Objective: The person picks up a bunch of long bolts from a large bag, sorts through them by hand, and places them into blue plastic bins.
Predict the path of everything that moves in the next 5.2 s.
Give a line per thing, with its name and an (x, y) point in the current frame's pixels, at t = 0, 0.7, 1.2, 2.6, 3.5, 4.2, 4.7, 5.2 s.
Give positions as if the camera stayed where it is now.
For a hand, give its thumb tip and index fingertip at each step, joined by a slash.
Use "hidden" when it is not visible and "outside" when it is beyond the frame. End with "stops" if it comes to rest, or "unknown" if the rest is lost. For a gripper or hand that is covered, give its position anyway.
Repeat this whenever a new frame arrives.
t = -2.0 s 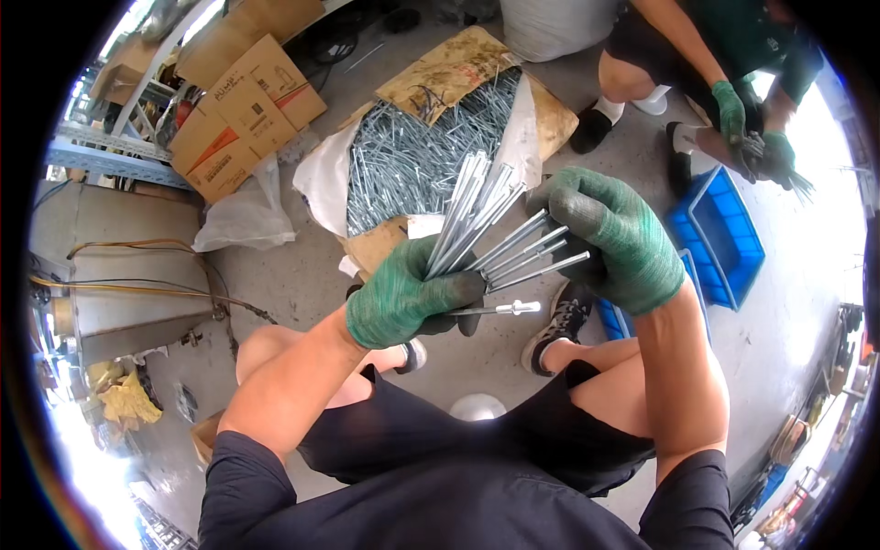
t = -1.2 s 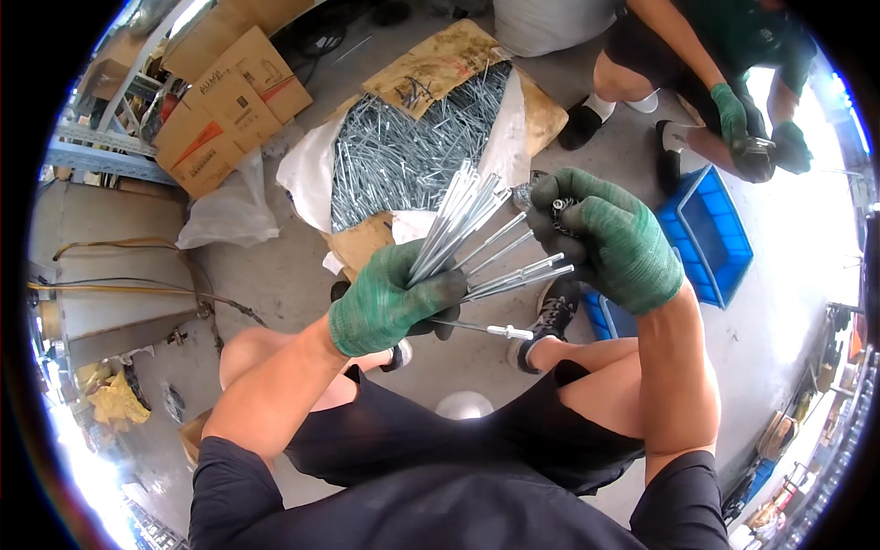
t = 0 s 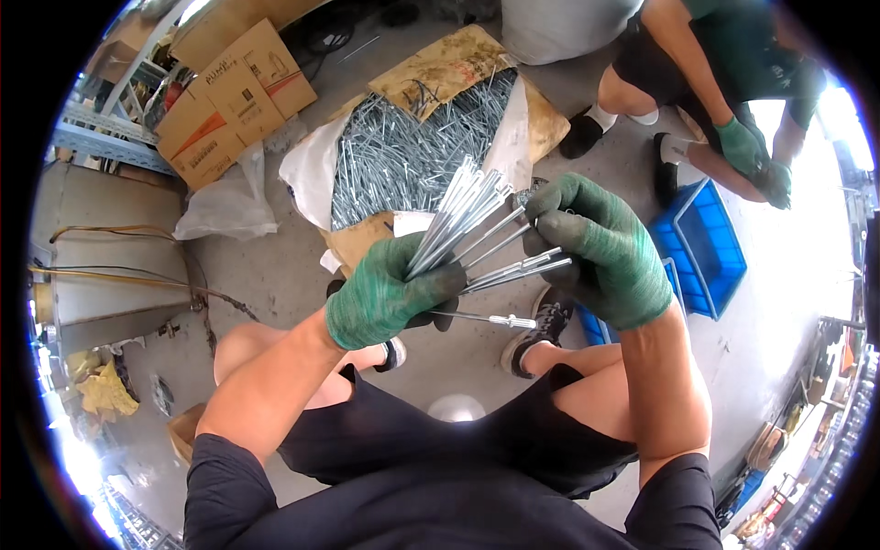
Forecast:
bunch of long silver bolts: (470, 250) (471, 265) (473, 268) (478, 264) (482, 269) (484, 268) (481, 273) (484, 278)
left hand: (462, 275)/(453, 288) (462, 294)/(450, 306) (465, 297)/(460, 306) (460, 284)/(462, 303) (470, 287)/(467, 321) (470, 283)/(470, 320) (462, 291)/(458, 326) (464, 300)/(460, 331)
right hand: (555, 232)/(538, 218) (577, 216)/(543, 204) (564, 222)/(537, 218) (539, 204)/(514, 187) (556, 189)/(524, 178) (567, 187)/(543, 179) (572, 193)/(546, 184) (557, 204)/(528, 198)

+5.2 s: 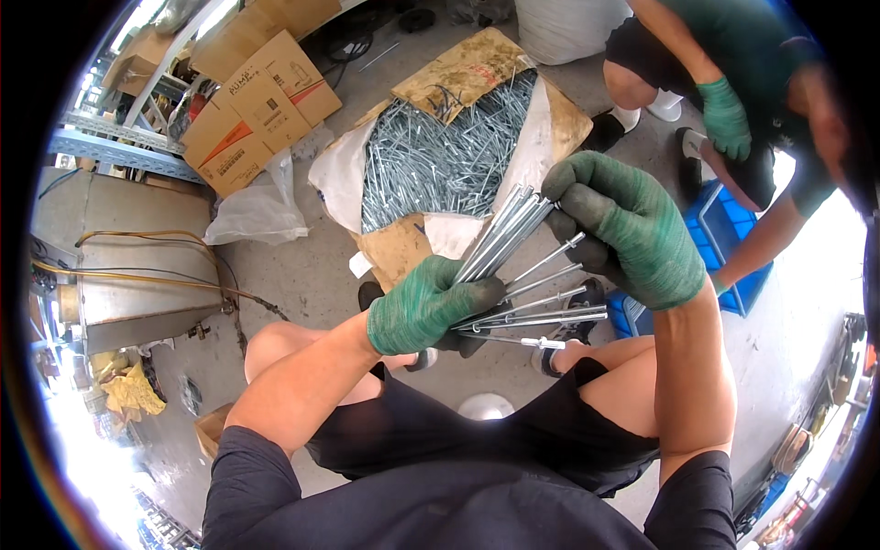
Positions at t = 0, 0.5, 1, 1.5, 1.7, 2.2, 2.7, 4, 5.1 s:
right hand: (572, 194)/(546, 190) (565, 204)/(540, 195) (572, 178)/(554, 173) (591, 188)/(563, 188) (574, 190)/(544, 178) (568, 220)/(547, 202) (584, 204)/(565, 198) (611, 207)/(581, 196) (585, 221)/(576, 212)

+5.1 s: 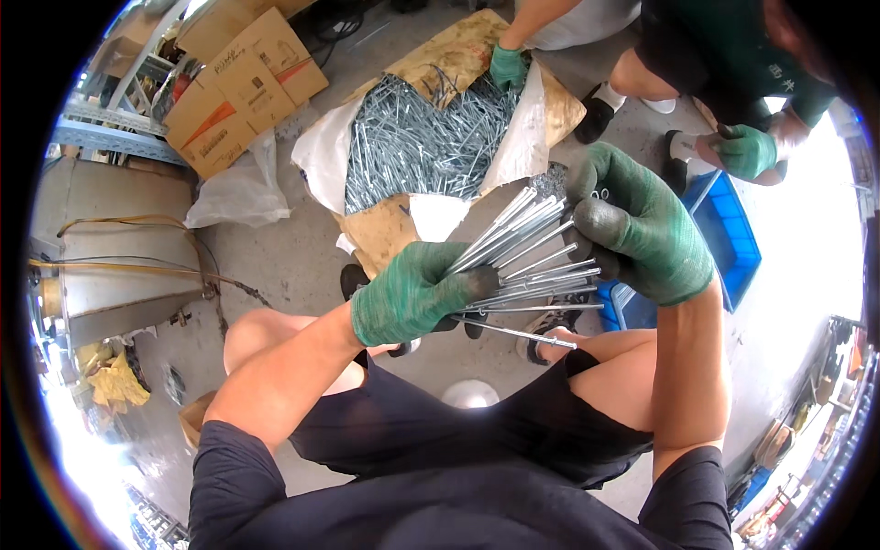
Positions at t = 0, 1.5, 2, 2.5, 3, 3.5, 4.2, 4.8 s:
bunch of long silver bolts: (513, 261) (507, 257) (510, 261) (506, 258) (507, 262) (513, 266) (511, 267) (516, 281)
handful of small metal washers: (600, 195) hidden (593, 231) (587, 198) (590, 207) (593, 215) hidden hidden
left hand: (492, 276)/(484, 305) (486, 266)/(482, 295) (489, 273)/(482, 303) (484, 270)/(479, 296) (487, 276)/(477, 302) (486, 286)/(482, 304) (490, 283)/(485, 310) (490, 296)/(485, 306)
right hand: (592, 209)/(579, 199) (588, 208)/(569, 216) (593, 199)/(562, 196) (575, 214)/(558, 201) (575, 209)/(556, 206) (597, 199)/(565, 190) (589, 196)/(567, 187) (581, 210)/(552, 206)

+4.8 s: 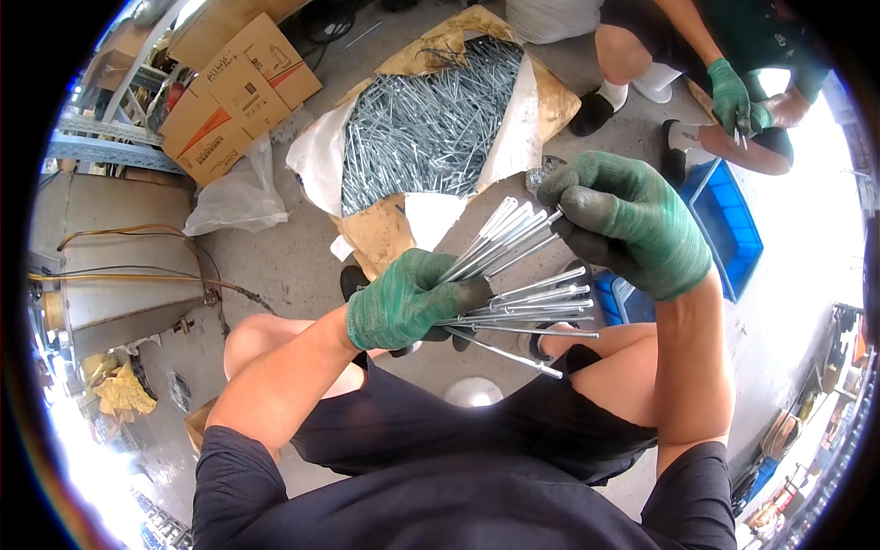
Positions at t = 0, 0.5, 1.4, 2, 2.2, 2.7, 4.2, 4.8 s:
left hand: (483, 294)/(480, 303) (479, 314)/(480, 301) (480, 291)/(480, 300) (477, 286)/(479, 305) (480, 287)/(478, 308) (469, 306)/(467, 287) (470, 274)/(475, 302) (473, 283)/(474, 309)
right hand: (571, 203)/(542, 199) (576, 193)/(540, 190) (585, 186)/(551, 176) (560, 199)/(527, 192) (557, 207)/(524, 198) (573, 187)/(543, 179) (556, 229)/(536, 226) (570, 229)/(555, 217)

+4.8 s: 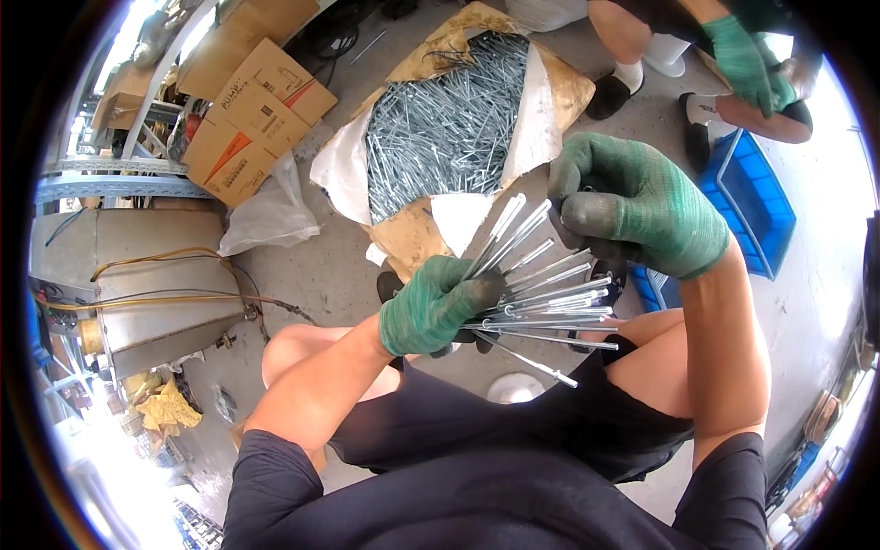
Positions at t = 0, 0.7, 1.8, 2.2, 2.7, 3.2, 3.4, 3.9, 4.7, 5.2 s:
bunch of long silver bolts: (529, 286) (527, 297) (530, 282) (529, 287) (533, 290) (530, 283) (528, 288) (533, 292) (542, 293) (552, 318)
left hand: (491, 281)/(499, 306) (500, 291)/(501, 320) (497, 276)/(492, 312) (502, 278)/(500, 315) (506, 283)/(501, 318) (498, 277)/(495, 310) (493, 272)/(492, 320) (502, 279)/(490, 324) (505, 331)/(499, 308) (531, 294)/(507, 336)
right hand: (575, 218)/(562, 207) (565, 224)/(542, 217) (574, 183)/(546, 178) (568, 190)/(546, 191) (564, 214)/(546, 204) (575, 168)/(550, 171) (558, 192)/(537, 189) (563, 215)/(538, 184) (575, 221)/(544, 213) (534, 274)/(535, 257)

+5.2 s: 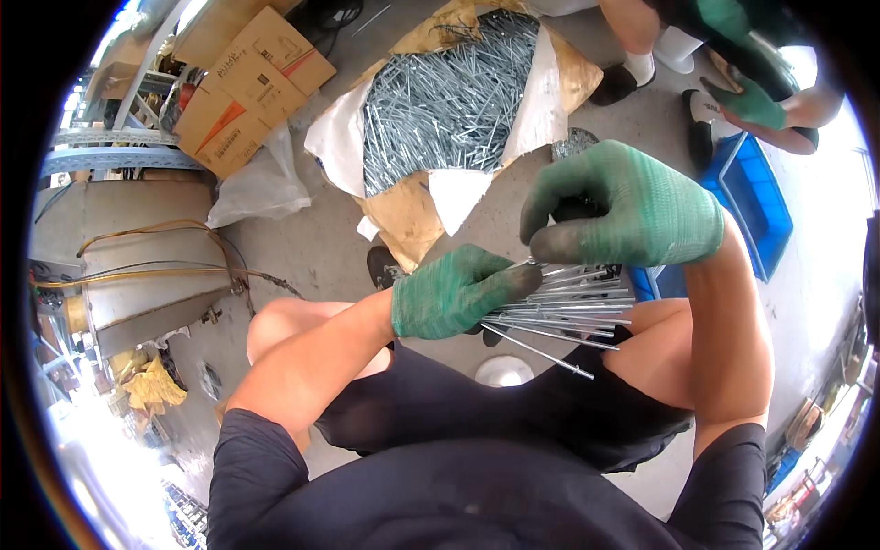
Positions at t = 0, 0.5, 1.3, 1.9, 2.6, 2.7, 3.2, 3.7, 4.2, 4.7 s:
bunch of long silver bolts: (557, 300) (561, 316) (534, 240) (541, 227) (544, 228) (546, 227) (546, 250) (549, 252) (545, 252) (543, 247)
left hand: (539, 272)/(507, 316) (547, 290)/(514, 321) (508, 226)/(501, 276) (512, 222)/(502, 269) (519, 224)/(506, 274) (517, 225)/(506, 276) (509, 274)/(521, 255) (489, 310)/(518, 238) (494, 319)/(517, 236) (494, 320)/(510, 238)
right hand: (548, 250)/(546, 233) (554, 268)/(542, 255) (577, 162)/(566, 172) (579, 153)/(562, 165) (574, 159)/(562, 165) (573, 161)/(561, 167) (578, 179)/(565, 164) (587, 147)/(568, 164) (616, 158)/(581, 152) (599, 161)/(567, 152)

